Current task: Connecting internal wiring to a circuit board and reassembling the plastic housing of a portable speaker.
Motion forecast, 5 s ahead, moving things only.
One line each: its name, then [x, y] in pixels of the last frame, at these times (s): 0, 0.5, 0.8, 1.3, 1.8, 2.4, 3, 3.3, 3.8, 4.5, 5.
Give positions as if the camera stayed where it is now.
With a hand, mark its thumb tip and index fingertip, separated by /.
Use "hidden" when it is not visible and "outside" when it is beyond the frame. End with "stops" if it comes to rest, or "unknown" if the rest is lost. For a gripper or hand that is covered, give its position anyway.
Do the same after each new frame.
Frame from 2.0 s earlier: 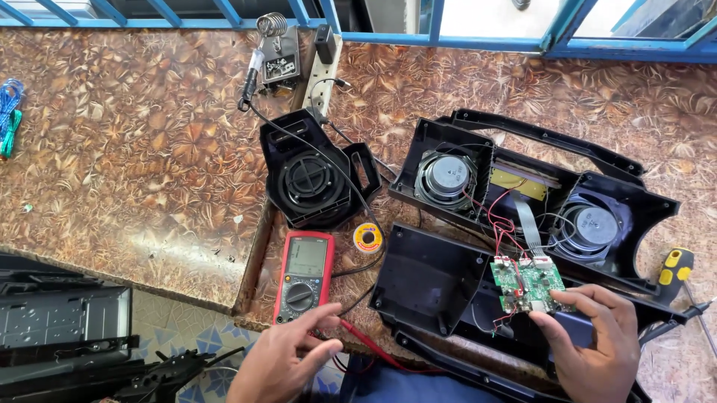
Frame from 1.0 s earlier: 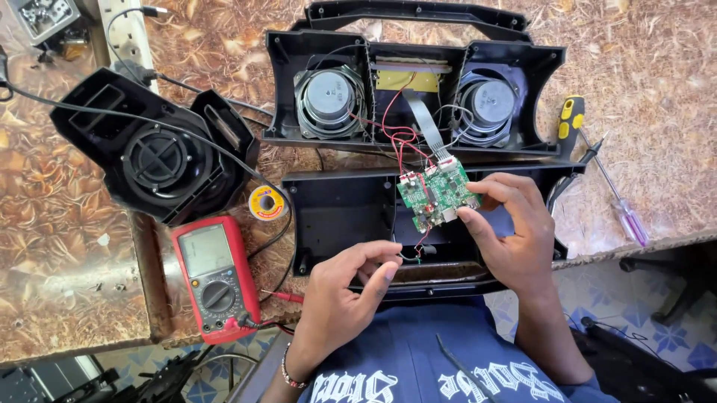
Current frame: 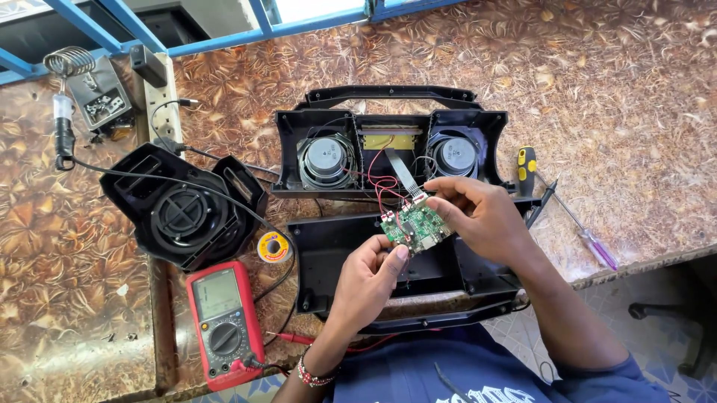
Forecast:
left hand: [404, 249]/[408, 254] [401, 249]/[411, 251] [401, 249]/[408, 256] [404, 249]/[407, 251] [404, 249]/[407, 247] [407, 249]/[409, 255] [407, 250]/[410, 259] [404, 249]/[409, 260] [404, 253]/[408, 261] [401, 259]/[400, 266] [376, 280]/[374, 287]
right hand: [429, 204]/[425, 190] [425, 184]/[420, 186] [413, 183]/[410, 187] [417, 190]/[415, 196] [415, 190]/[415, 196] [412, 193]/[414, 196] [415, 189]/[413, 195] [410, 186]/[410, 194] [415, 179]/[413, 183] [427, 225]/[426, 215] [428, 204]/[428, 206]

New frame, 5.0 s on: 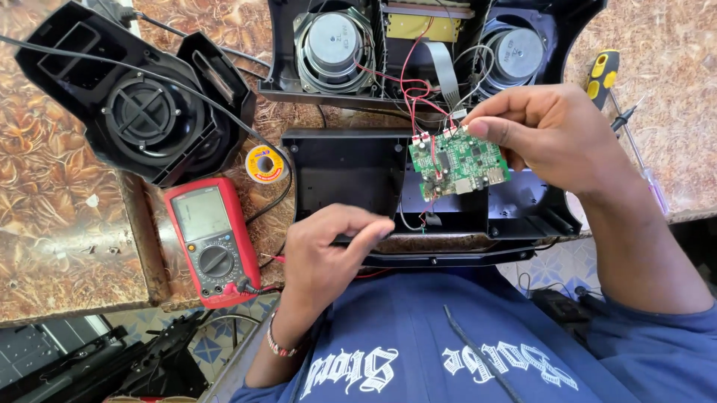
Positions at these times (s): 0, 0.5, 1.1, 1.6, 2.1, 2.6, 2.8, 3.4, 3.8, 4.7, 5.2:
green circuit board: [459, 161] [459, 165] [449, 157] [443, 163] [440, 166] [441, 166] [439, 167] [439, 164] stops
left hand: [389, 224]/[385, 230] [367, 254]/[370, 227] [338, 238]/[369, 232] [371, 245]/[367, 229] [401, 271]/[409, 195] [401, 262]/[399, 222] [411, 265]/[405, 199] [424, 258]/[394, 228] stops
right hand: [469, 127]/[467, 129] [474, 144]/[472, 132] [463, 139]/[465, 123] [468, 161]/[468, 148] stops

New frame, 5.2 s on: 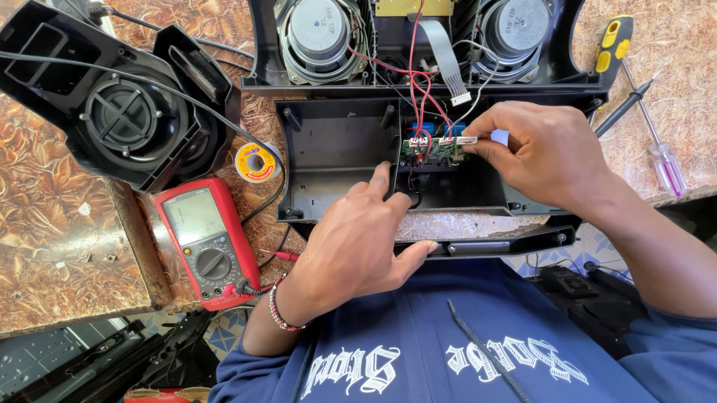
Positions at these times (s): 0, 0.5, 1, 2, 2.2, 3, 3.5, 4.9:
left hand: [429, 249]/[393, 222] [429, 248]/[392, 221] [429, 246]/[391, 221] [393, 261]/[399, 201] [397, 259]/[400, 201] [403, 258]/[397, 205] [399, 258]/[400, 203] [403, 229]/[399, 198]
right hand: [467, 144]/[474, 136] [463, 145]/[463, 137] [471, 146]/[463, 143] [441, 145]/[439, 142] [439, 144]/[438, 142] [413, 249]/[405, 191] [416, 234]/[446, 208] [533, 264]/[515, 172]

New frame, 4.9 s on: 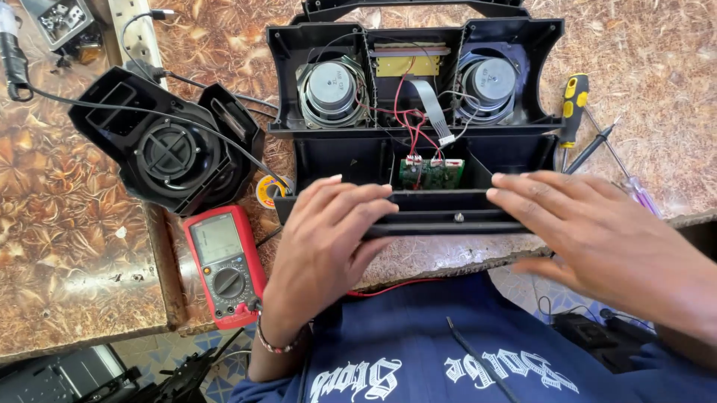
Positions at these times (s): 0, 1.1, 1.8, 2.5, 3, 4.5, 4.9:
black plastic rear housing half: [420, 188] [443, 52] [437, 57] [430, 72] [433, 59] [420, 76] [418, 75]
black front housing half with two speakers: [412, 76] [412, 76] [412, 76] [412, 76] [412, 76] [423, 147] [420, 145]
left hand: [397, 235]/[393, 209] [294, 145]/[249, 119] [283, 110]/[259, 101] [265, 105]/[257, 90] [260, 107]/[268, 100] [286, 154]/[270, 121] [279, 156]/[272, 124]
right hand: [517, 276]/[491, 192] outside [480, 27]/outside [479, 154]/[454, 22] [471, 142]/[459, 16] [495, 144]/[462, 29] [499, 146]/[461, 30]

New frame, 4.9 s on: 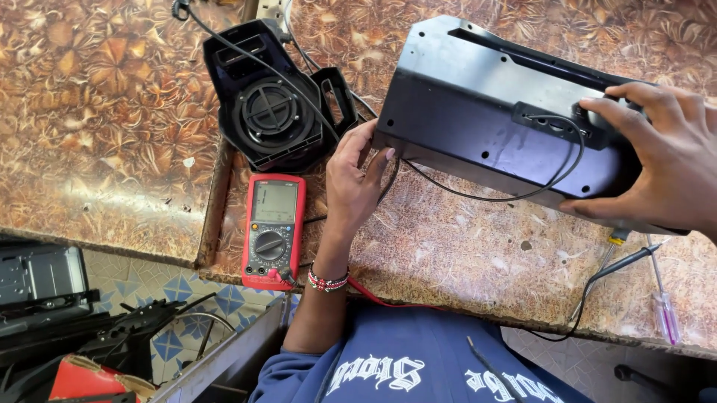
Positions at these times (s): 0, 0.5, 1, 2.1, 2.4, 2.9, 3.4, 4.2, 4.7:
black plastic rear housing half: [536, 129] [537, 129] [542, 130] [544, 124] [557, 124] [561, 128] [555, 127] [526, 128] [536, 132]
black front housing half with two speakers: [513, 188] [514, 186] [521, 186] [553, 184] [574, 185] [582, 186] [567, 183] [557, 191] [552, 195]
left hand: [389, 149]/[380, 118] [394, 150]/[384, 122] [395, 148]/[384, 125] [409, 151]/[398, 136] [414, 149]/[406, 130] [409, 155]/[403, 135] [407, 155]/[398, 134] [410, 157]/[392, 125] [415, 158]/[414, 131]
right hand: [575, 216]/[584, 106] [578, 212]/[589, 102] [576, 214]/[583, 104] [701, 209]/[679, 164] [712, 217]/[686, 172] outside/[683, 179] outside/[685, 171] [608, 220]/[614, 220] [612, 226]/[612, 234]

